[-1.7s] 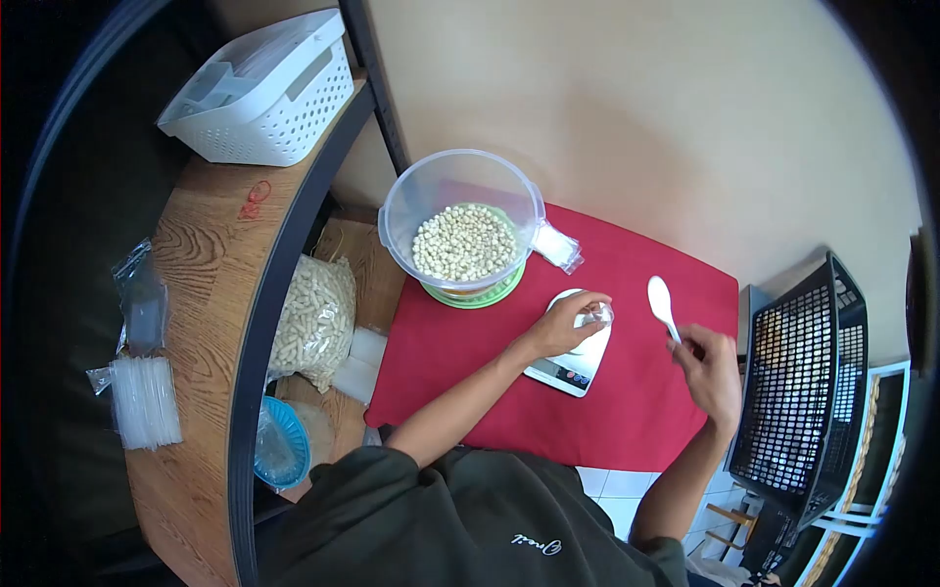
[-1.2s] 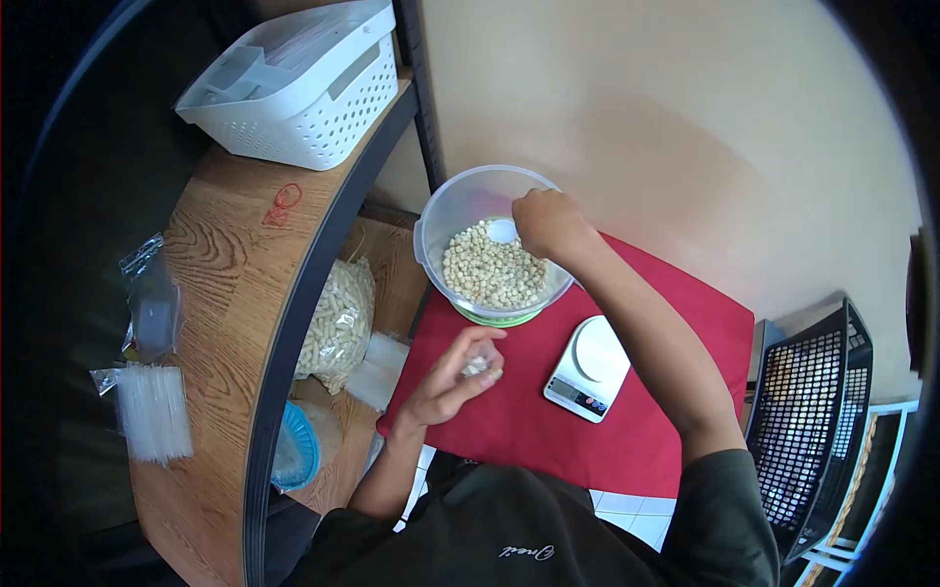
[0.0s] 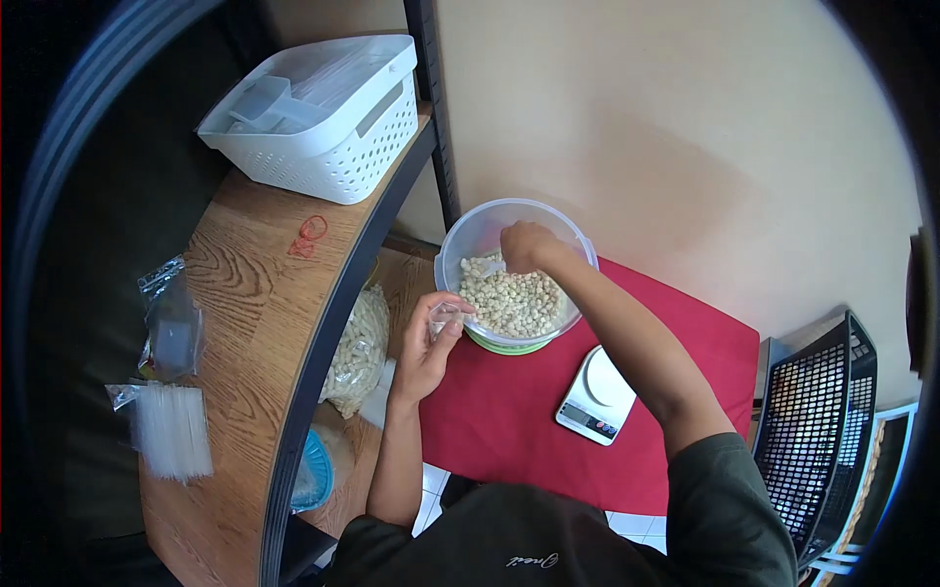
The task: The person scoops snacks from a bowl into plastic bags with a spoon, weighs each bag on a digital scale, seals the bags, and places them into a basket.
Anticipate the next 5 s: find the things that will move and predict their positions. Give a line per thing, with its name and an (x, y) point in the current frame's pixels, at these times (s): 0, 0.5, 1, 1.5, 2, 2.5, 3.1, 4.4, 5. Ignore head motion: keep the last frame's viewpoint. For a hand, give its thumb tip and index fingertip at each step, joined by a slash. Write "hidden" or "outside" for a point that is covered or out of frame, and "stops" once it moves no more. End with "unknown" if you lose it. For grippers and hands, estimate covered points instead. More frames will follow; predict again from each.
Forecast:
white plastic spoon: (493, 266) (549, 242) (569, 245) (567, 248) (542, 273) (528, 282) (512, 291) stops
small clear zip bag: (446, 320) (476, 276) (529, 265) (526, 271) (489, 278) (536, 339) (643, 384) (620, 376) (637, 415)
left hand: (459, 319)/(461, 302) (504, 279)/(488, 250) (550, 278)/(527, 242) (548, 277)/(527, 243) (459, 241)/(508, 219) (520, 281)/(567, 248) (518, 374)/(535, 346) (516, 382)/(519, 361) (638, 403)/(640, 397)
right hand: (517, 260)/(512, 251) (582, 249)/(584, 246) (618, 243)/(614, 244) (613, 241)/(612, 243) (563, 268)/(565, 268) (555, 320)/(559, 309) (660, 377)/(658, 378) (640, 389)/(639, 387) (657, 428)/(659, 424)

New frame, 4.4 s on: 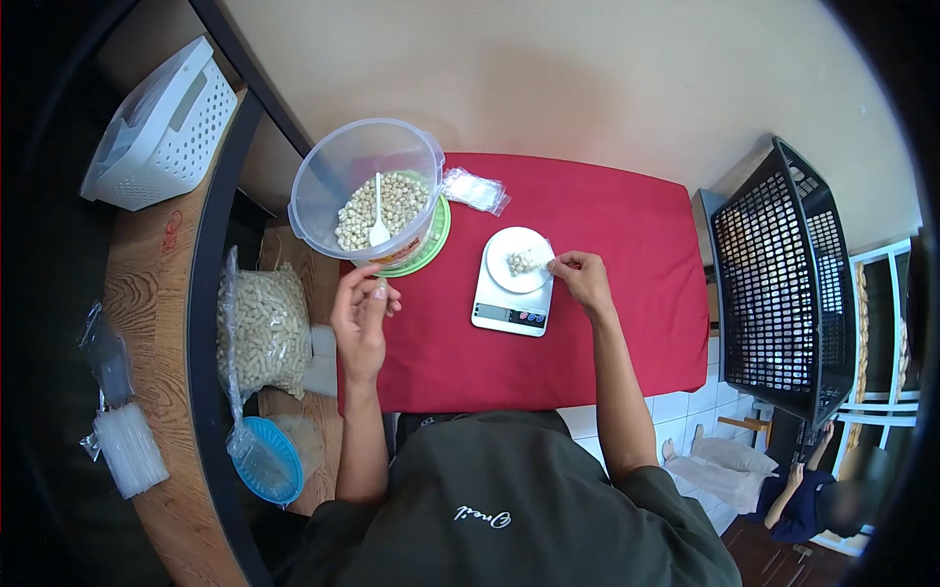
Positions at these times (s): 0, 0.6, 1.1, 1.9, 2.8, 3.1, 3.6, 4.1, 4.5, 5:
small clear zip bag: (526, 260) (521, 281) (523, 281) (533, 289) (806, 386) (862, 285) (810, 228) hidden hidden hidden
left hand: (382, 288)/(379, 266) (516, 267)/(519, 261) (521, 264)/(523, 261) (528, 262)/(528, 262) (730, 347)/(730, 356) (711, 325)/(709, 329) (688, 314)/(685, 316) (674, 304)/(671, 304) (633, 294)/(632, 325) (428, 334)/(428, 348)
right hand: (552, 266)/(553, 265) (551, 289)/(554, 285) (553, 288)/(561, 285) (551, 282)/(549, 276) (809, 391)/(815, 382) (870, 288)/(873, 290) (818, 226)/(815, 221) (832, 201)/(833, 202) (829, 204)/(844, 208) (473, 182)/(476, 172)

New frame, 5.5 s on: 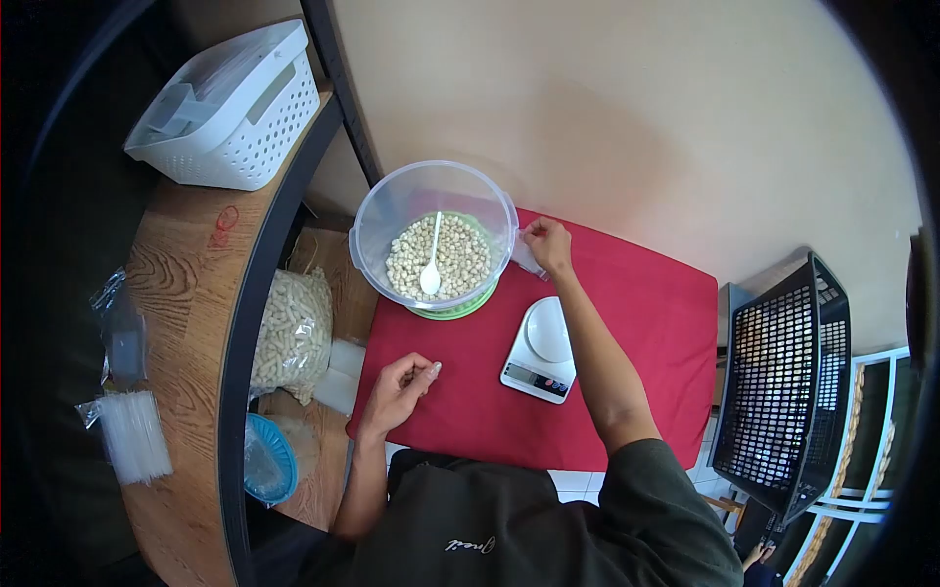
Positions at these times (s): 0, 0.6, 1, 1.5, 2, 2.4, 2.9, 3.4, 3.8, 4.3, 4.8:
white plastic spoon: (433, 258) (433, 258) (433, 258) (433, 258) (433, 258) (433, 258) (432, 263) (437, 258) (449, 243) (439, 252) (473, 200)
small clear zip bag: (526, 249) (559, 267) (551, 377) (509, 400) (499, 381) (450, 404) (404, 358) (379, 337) (380, 338) (352, 321) (380, 244)
left hand: (437, 369)/(434, 377) (498, 332)/(499, 309) (542, 364)/(546, 359) (518, 406)/(515, 390) (463, 406)/(457, 375) (466, 433)/(474, 387) (421, 368)/(427, 343) (394, 343)/(398, 306) (403, 359)/(401, 317) (381, 341)/(364, 290) (417, 248)/(384, 203)
right hand: (524, 234)/(528, 230) (582, 264)/(581, 261) (575, 370)/(574, 350) (536, 412)/(528, 399) (540, 390)/(534, 381) (482, 431)/(463, 417) (436, 227)/(427, 228) (450, 234)/(447, 230) (444, 223)/(447, 220) (456, 241)/(458, 240) (504, 181)/(501, 183)

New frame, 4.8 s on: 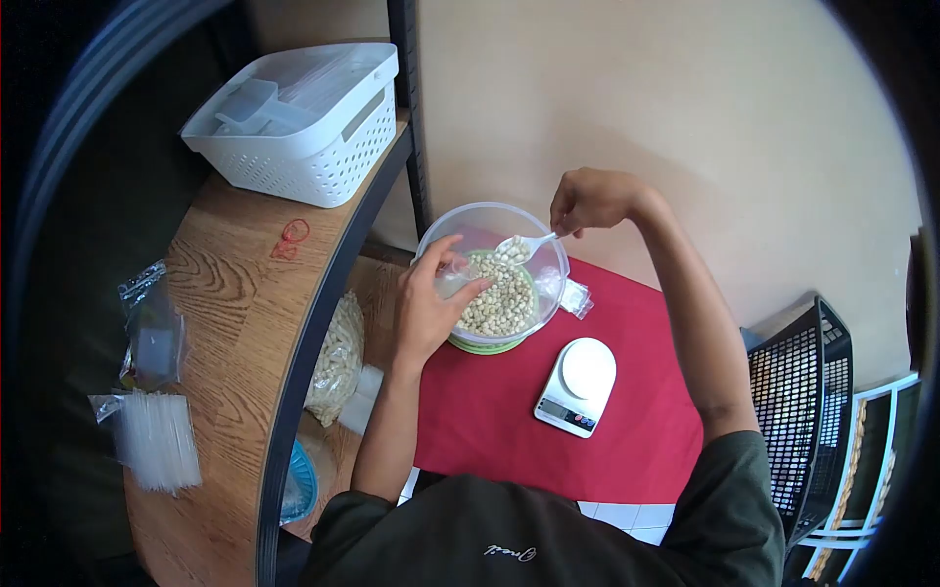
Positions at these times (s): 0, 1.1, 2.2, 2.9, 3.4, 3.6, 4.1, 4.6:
white plastic spoon: (530, 244) (522, 245) (482, 282) (536, 234) (521, 218) (529, 252) (514, 276) (502, 297)
small clear zip bag: (452, 277) (487, 274) (439, 252) (455, 254) (480, 257) (465, 276) (501, 356) (590, 367)
left hand: (487, 285)/(459, 239) (514, 286)/(484, 227) (451, 248)/(427, 212) (477, 257)/(442, 207) (504, 267)/(467, 207) (461, 252)/(446, 204) (473, 302)/(495, 261) (495, 362)/(507, 336)
right hand: (567, 230)/(562, 232) (565, 219)/(556, 217) (502, 270)/(497, 262) (573, 226)/(574, 227) (568, 217)/(563, 212) (570, 247)/(563, 240) (520, 329)/(523, 314) (613, 353)/(612, 361)

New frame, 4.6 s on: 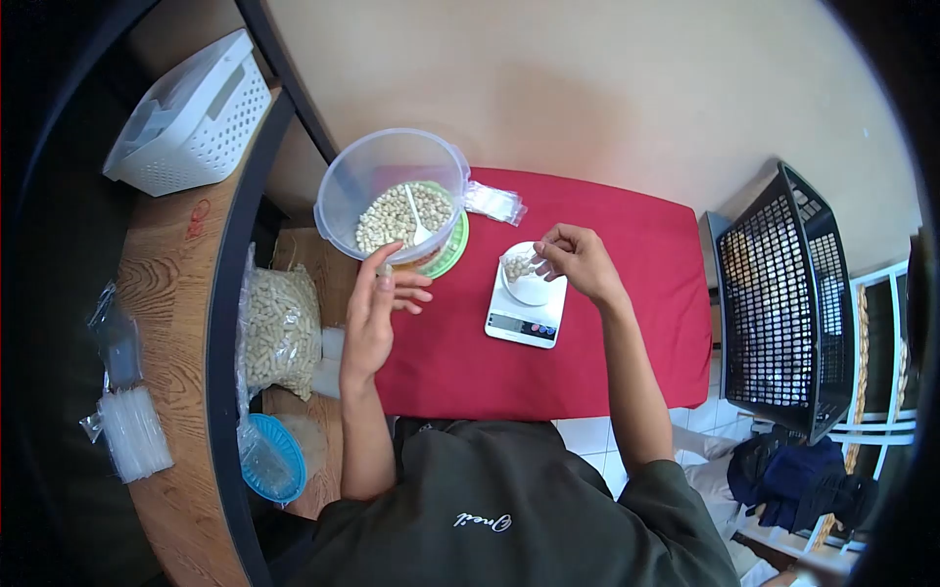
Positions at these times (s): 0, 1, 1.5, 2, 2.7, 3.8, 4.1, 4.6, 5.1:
white plastic spoon: (416, 219) (416, 219) (416, 219) (416, 219) (434, 228) (405, 215) (393, 207) (407, 171) (431, 190)
small clear zip bag: (521, 266) (546, 274) (561, 270) (539, 260) (395, 323) (335, 297) (319, 283) (368, 212) (360, 230)
left hand: (386, 271)/(401, 245) (443, 321)/(445, 304) (567, 292)/(559, 249) (552, 270)/(545, 245) (406, 321)/(401, 298) (346, 290)/(335, 271) (335, 271)/(317, 253) (385, 212)/(354, 189) (343, 220)/(354, 205)
right hand: (538, 244)/(541, 253) (605, 292)/(603, 293) (610, 296)/(606, 294) (583, 241)/(582, 232) (421, 204)/(418, 202) (415, 194)/(411, 190) (405, 195)/(399, 188) (423, 133)/(419, 134) (449, 166)/(445, 163)

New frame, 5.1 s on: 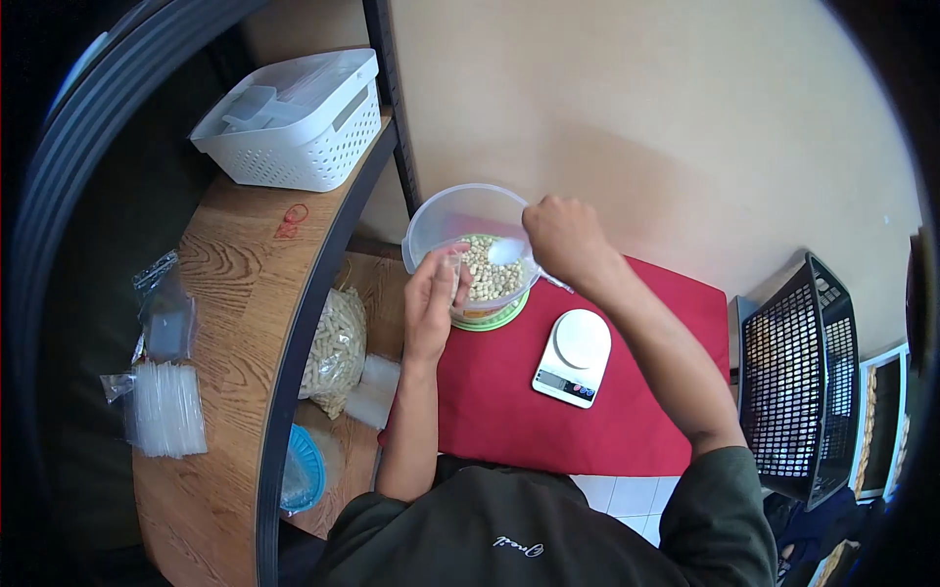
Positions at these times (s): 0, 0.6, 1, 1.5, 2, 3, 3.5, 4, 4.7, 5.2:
white plastic spoon: (514, 249) (468, 278) (468, 278) (468, 278) (468, 278) (468, 278) (468, 278) (468, 278) (468, 278) hidden
small clear zip bag: (457, 274) (550, 354) (590, 344) (590, 344) (590, 344) (604, 351) (611, 378) (607, 377) (633, 420) (747, 447)
left hand: (451, 263)/(457, 251) (526, 325)/(567, 313) (509, 359)/(517, 362) (483, 365)/(489, 368) (484, 363)/(492, 365) (583, 346)/(583, 333) (617, 365)/(617, 363) (612, 365)/(615, 363) (640, 406)/(639, 405) (741, 434)/(747, 432)
right hand: (544, 234)/(541, 231) (570, 341)/(568, 330) (603, 336)/(604, 333) (639, 356)/(640, 356) (628, 356)/(630, 354) (623, 365)/(623, 363) (634, 382)/(634, 381) (626, 371)/(626, 368) (659, 417)/(660, 413) (771, 455)/(773, 451)

